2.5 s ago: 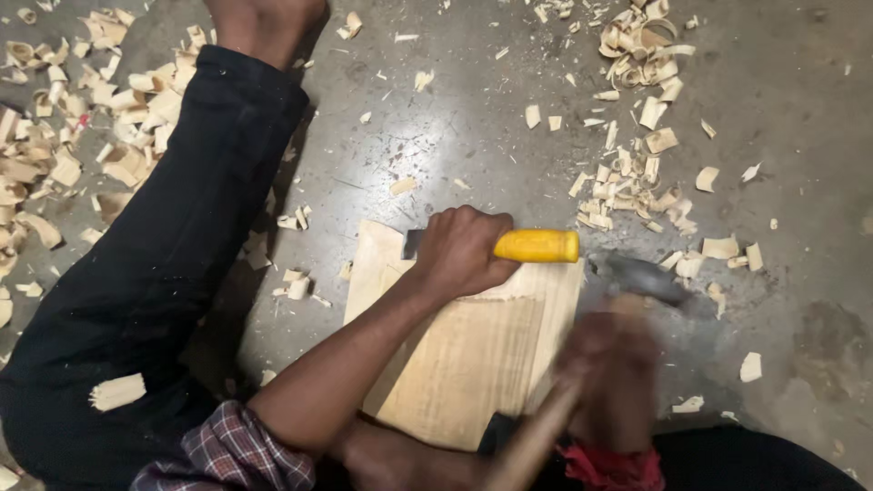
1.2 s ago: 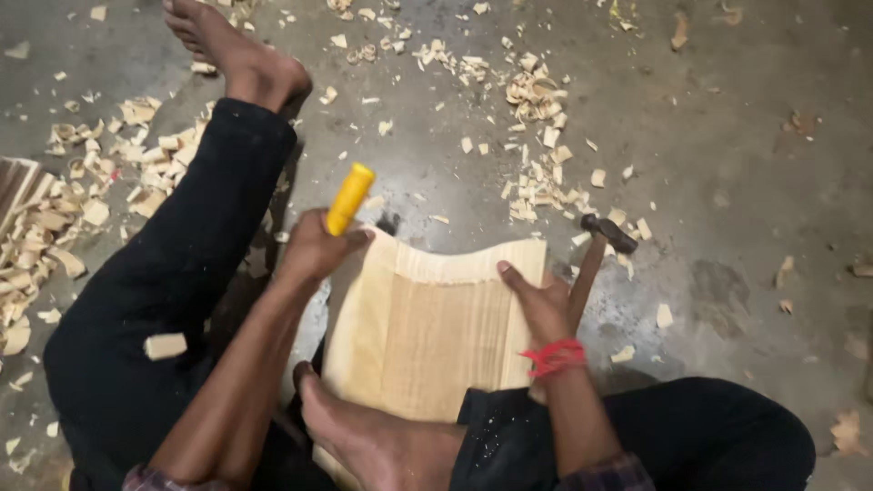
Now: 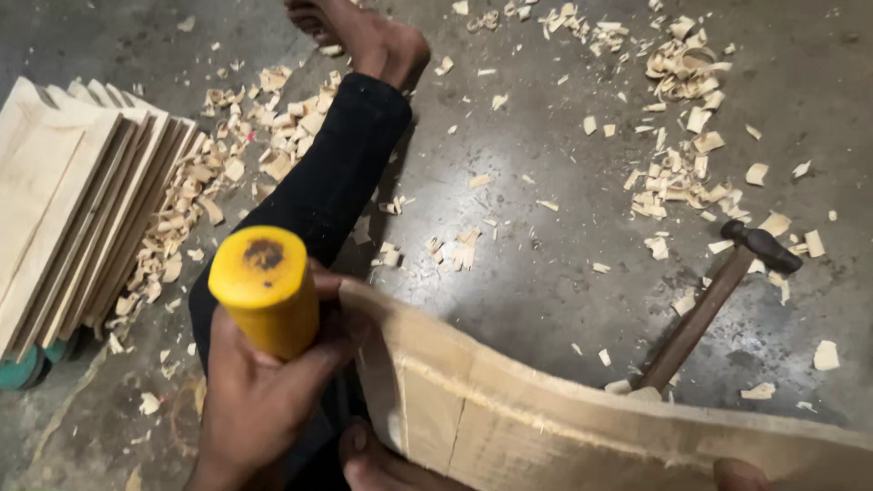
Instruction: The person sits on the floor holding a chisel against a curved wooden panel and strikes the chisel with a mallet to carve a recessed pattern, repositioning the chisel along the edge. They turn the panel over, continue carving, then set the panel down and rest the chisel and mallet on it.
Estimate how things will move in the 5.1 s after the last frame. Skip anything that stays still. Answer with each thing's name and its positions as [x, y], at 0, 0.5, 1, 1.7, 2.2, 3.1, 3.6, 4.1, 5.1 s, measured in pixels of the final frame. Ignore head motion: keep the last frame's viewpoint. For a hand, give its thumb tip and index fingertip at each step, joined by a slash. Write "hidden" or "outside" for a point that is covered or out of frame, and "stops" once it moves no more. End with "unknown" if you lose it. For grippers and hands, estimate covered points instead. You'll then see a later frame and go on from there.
yellow-handled chisel: [277, 316] [275, 233] [444, 172] [459, 205] [578, 330] [722, 278] [716, 277] [710, 272] [697, 268]
ball-peen hammer with wooden handle: [712, 300] [712, 300] [712, 300] [768, 316] [851, 462] outside outside outside [849, 352]
curved wooden panel: [559, 436] [501, 400] [515, 336] [505, 331] stops
left hand: [344, 349]/[334, 294] [330, 247]/[327, 243] [466, 182]/[446, 175] [464, 219]/[455, 202] [568, 336]/[580, 316] [726, 296]/[711, 271] [724, 292]/[707, 268] [716, 290]/[701, 262] [706, 279]/[694, 260]
right hand: [696, 417]/[718, 404] [654, 397]/[673, 378] [608, 256]/[625, 267] [778, 248]/[773, 259] [826, 458]/[827, 435] outside [872, 350]/outside [859, 338]/outside [866, 357]/[872, 342]

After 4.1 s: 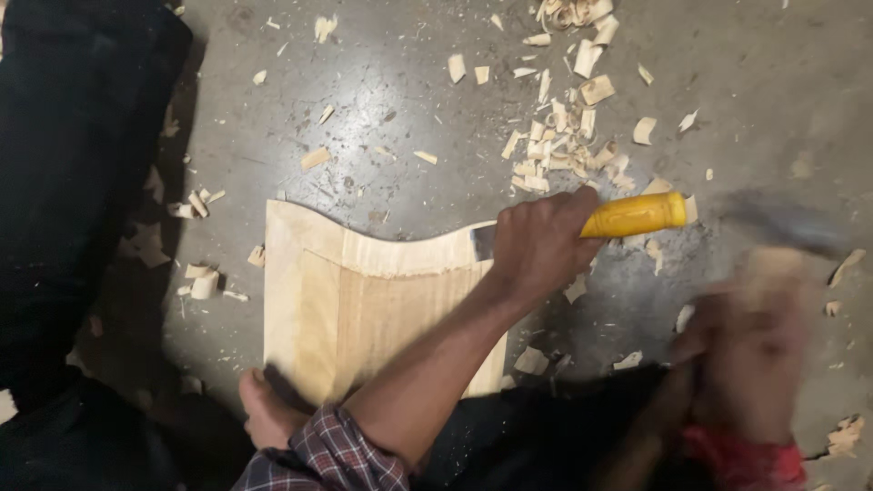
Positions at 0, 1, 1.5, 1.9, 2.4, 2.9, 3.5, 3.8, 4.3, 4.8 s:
yellow-handled chisel: [593, 222] [582, 219] [580, 215] [572, 219] [571, 220] [561, 221] [558, 230] [554, 232] [553, 232] [547, 236]
ball-peen hammer with wooden handle: [743, 314] [706, 308] [751, 300] [695, 303] [736, 304] [699, 308] [685, 317] [679, 321] [743, 327] [665, 330]
left hand: [598, 240]/[585, 213] [590, 230]/[579, 212] [584, 226]/[567, 210] [583, 234]/[570, 212] [572, 236]/[563, 213] [569, 239]/[555, 216] [563, 244]/[556, 222] [561, 247]/[555, 225] [557, 248]/[544, 227] [553, 252]/[539, 228]
right hand: [715, 291]/[746, 261] [714, 292]/[721, 278] [733, 271]/[742, 262] [699, 280]/[722, 253] [719, 269]/[736, 254] [675, 297]/[696, 262] [671, 305]/[685, 274] [689, 309]/[694, 286] [730, 281]/[717, 284] [683, 310]/[682, 306]

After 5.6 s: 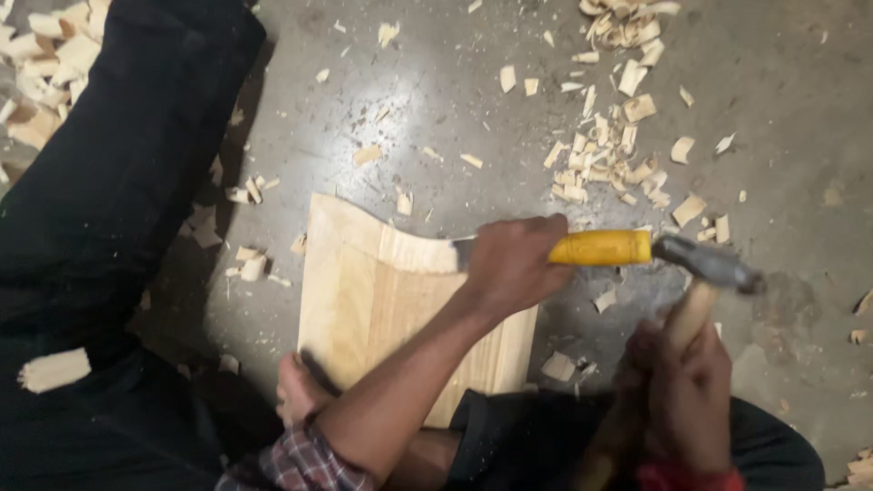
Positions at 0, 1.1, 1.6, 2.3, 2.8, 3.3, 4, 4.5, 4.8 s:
yellow-handled chisel: [562, 250] [555, 253] [543, 254] [540, 253] [525, 248] [522, 249] [510, 253] [501, 251] [493, 245]
ball-peen hammer with wooden handle: [668, 348] [745, 374] [645, 369] [712, 376] [637, 362] [709, 373] [639, 361] [691, 381] [615, 363]
left hand: [567, 265]/[556, 245] [563, 271]/[549, 246] [553, 267]/[542, 245] [544, 266]/[531, 244] [531, 262]/[520, 241] [526, 263]/[519, 242] [512, 265]/[506, 246] [502, 262]/[498, 242] [497, 256]/[494, 238]
right hand: [692, 335]/[689, 334] [744, 342]/[728, 342] [670, 354]/[657, 354] [749, 336]/[732, 344] [672, 348]/[651, 341] [723, 340]/[695, 360] [649, 354]/[631, 355] [681, 342]/[655, 368] [622, 350]/[603, 355]

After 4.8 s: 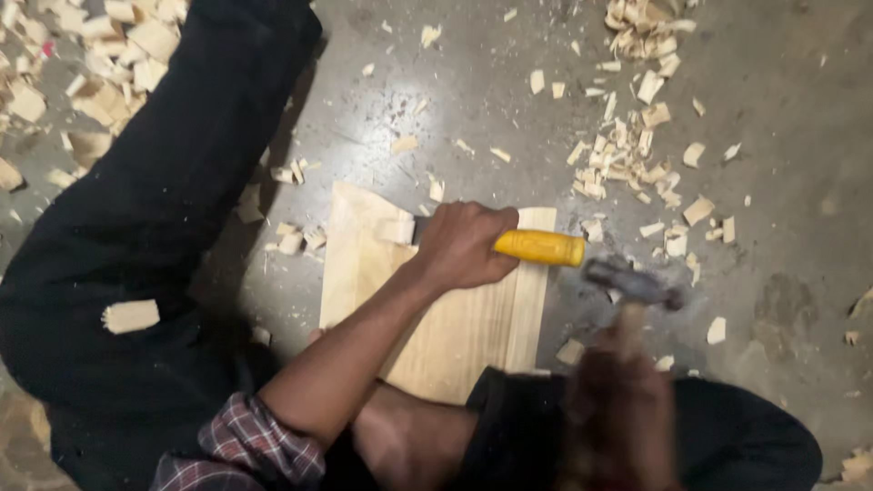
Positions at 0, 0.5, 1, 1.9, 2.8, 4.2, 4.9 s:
yellow-handled chisel: [507, 243] [498, 241] [571, 320] [578, 233] [568, 230] [510, 244] [502, 249]
ball-peen hammer with wooden handle: [621, 361] [676, 386] [687, 418] [715, 343] [698, 328] [588, 359] [578, 381]
left hand: [511, 253]/[508, 237] [498, 255]/[493, 237] [558, 328]/[577, 307] [582, 244]/[570, 223] [573, 245]/[557, 225] [514, 257]/[509, 239] [507, 264]/[503, 244]
right hand: [627, 348]/[609, 353] [668, 350]/[652, 367] [710, 393]/[680, 385] [712, 325]/[719, 309] [694, 300]/[708, 288] [601, 335]/[603, 333] [597, 350]/[583, 350]

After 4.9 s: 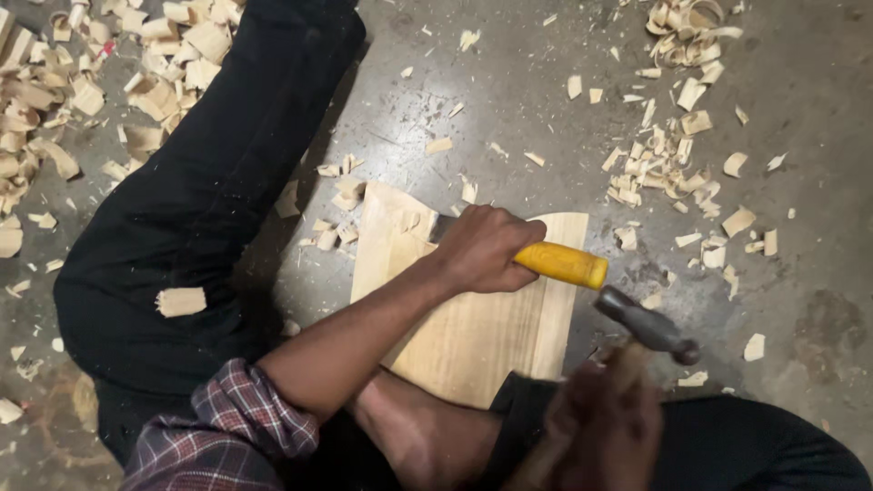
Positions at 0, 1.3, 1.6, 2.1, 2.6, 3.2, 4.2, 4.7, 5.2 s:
yellow-handled chisel: [528, 255] [515, 260] [511, 258] [503, 255] [508, 248] [530, 250] [519, 256] [509, 253] [505, 246]
ball-peen hammer with wooden handle: [603, 393] [624, 403] [622, 399] [554, 381] [608, 392] [624, 391] [626, 405] [600, 388] [567, 389]
left hand: [533, 270]/[529, 250] [520, 269]/[513, 256] [513, 268]/[510, 253] [506, 264]/[504, 252] [506, 259]/[502, 245] [538, 269]/[542, 241] [516, 264]/[513, 249] [510, 263]/[504, 247] [508, 254]/[505, 241]
right hand: [624, 362]/[609, 361] [644, 374]/[619, 368] [624, 373]/[603, 384] [582, 353]/[576, 359] [627, 346]/[620, 355] [630, 366]/[618, 382] [653, 369]/[625, 374] [624, 353]/[603, 377] [606, 346]/[598, 367]

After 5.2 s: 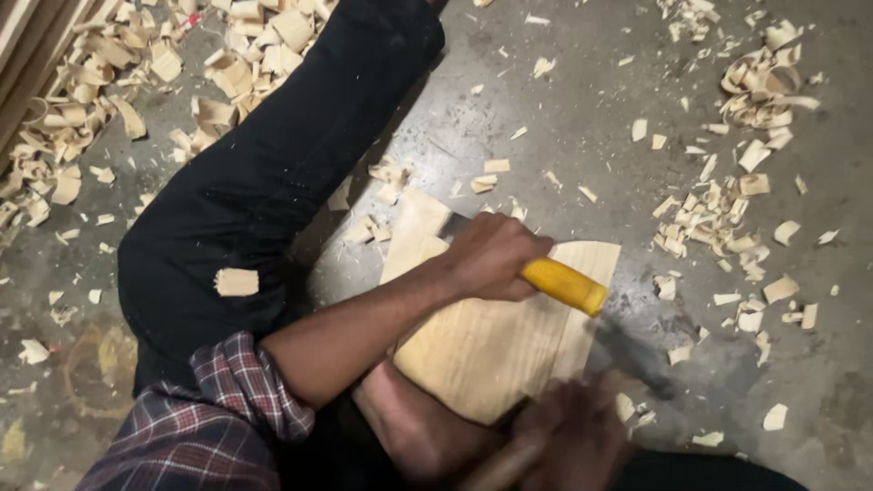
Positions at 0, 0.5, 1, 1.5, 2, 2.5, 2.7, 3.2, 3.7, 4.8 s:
yellow-handled chisel: [533, 270] [529, 268] [521, 255] [517, 247] [512, 240] [498, 220] [535, 250] [528, 241] [525, 251] [491, 229]
ball-peen hammer with wooden handle: [573, 423] [643, 431] [622, 410] [599, 393] [595, 382] [559, 369] [615, 379] [650, 405] [626, 396] [567, 377]
left hand: [535, 279]/[534, 265] [523, 276]/[527, 260] [526, 268]/[520, 253] [522, 263]/[520, 244] [512, 252]/[516, 235] [505, 233]/[504, 217] [544, 272]/[541, 247] [526, 251]/[523, 234] [528, 260]/[528, 241] [502, 241]/[493, 228]
right hand: [619, 387]/[607, 406] [647, 379]/[628, 419] [640, 372]/[615, 389] [613, 356]/[602, 378] [594, 333]/[586, 365] [571, 329]/[561, 341] [645, 341]/[627, 357] [678, 361]/[655, 378] [664, 356]/[641, 364] [585, 334]/[564, 358]

